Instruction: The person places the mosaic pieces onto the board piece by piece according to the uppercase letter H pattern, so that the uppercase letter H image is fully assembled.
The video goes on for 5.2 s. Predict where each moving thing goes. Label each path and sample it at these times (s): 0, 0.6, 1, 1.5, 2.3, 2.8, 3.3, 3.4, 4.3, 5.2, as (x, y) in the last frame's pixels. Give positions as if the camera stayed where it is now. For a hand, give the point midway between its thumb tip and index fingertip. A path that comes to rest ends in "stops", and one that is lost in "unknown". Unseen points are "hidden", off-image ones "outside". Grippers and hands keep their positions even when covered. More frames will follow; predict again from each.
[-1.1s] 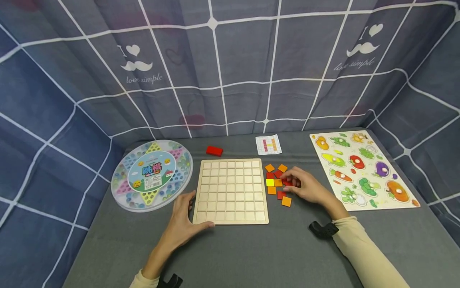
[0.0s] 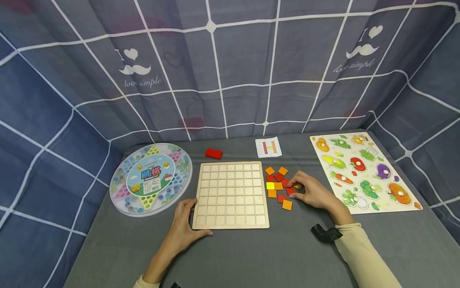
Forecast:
red square mosaic tile: (290, 190) (290, 191) (290, 189) (290, 189) (277, 184) (239, 172) (223, 172) stops
right hand: (289, 194) (288, 194) (289, 193) (287, 192) (274, 188) (235, 175) (219, 176) (218, 176) (218, 178) (222, 178)

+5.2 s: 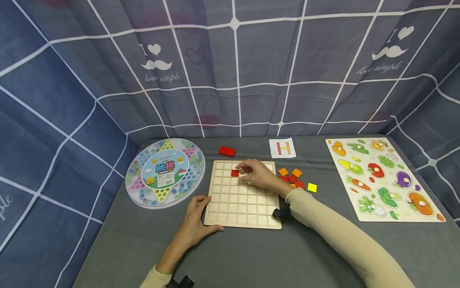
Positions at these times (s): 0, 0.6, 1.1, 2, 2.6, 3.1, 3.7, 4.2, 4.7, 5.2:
red square mosaic tile: (295, 201) (295, 201) (296, 200) (295, 198) (294, 196) (266, 183) (242, 178) (235, 180) stops
right hand: (235, 177) (278, 181) (292, 202) (292, 202) (291, 199) (263, 186) (239, 180) (232, 182) stops

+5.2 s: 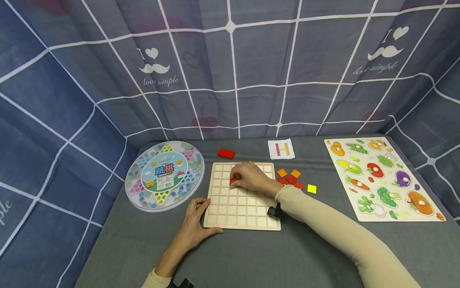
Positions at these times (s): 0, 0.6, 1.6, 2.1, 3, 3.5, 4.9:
red square mosaic tile: (298, 186) (298, 186) (299, 185) (299, 185) (299, 185) (285, 181) (233, 190)
right hand: (229, 186) (232, 185) (292, 187) (295, 186) (295, 185) (282, 183) (229, 193)

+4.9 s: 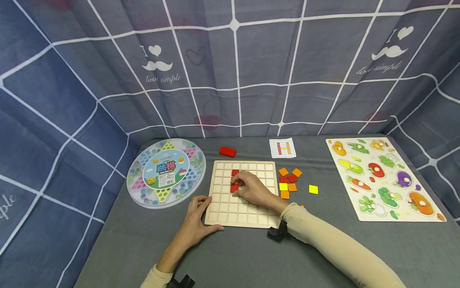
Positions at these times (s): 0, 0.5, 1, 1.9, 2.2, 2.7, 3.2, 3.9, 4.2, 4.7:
right hand: (230, 192) (230, 192) (230, 192) (232, 191) (233, 190) (262, 180) (289, 178) stops

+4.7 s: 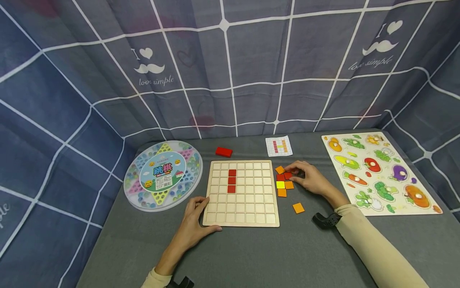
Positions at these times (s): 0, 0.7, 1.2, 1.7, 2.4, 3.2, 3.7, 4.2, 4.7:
red square mosaic tile: (288, 175) (288, 175) (271, 175) (234, 194) (231, 197) stops
right hand: (287, 175) (287, 174) (269, 176) (231, 196) (226, 200) (227, 202) (228, 201) (237, 197) (270, 179)

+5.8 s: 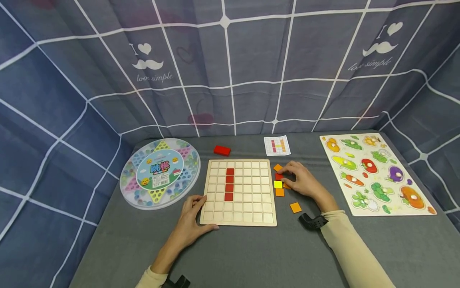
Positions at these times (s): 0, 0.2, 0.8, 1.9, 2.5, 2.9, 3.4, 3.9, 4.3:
red square mosaic tile: (279, 177) (279, 177) (280, 176) (275, 175) (232, 199) (228, 203) stops
right hand: (280, 178) (279, 178) (280, 178) (273, 178) (231, 203) (225, 208) stops

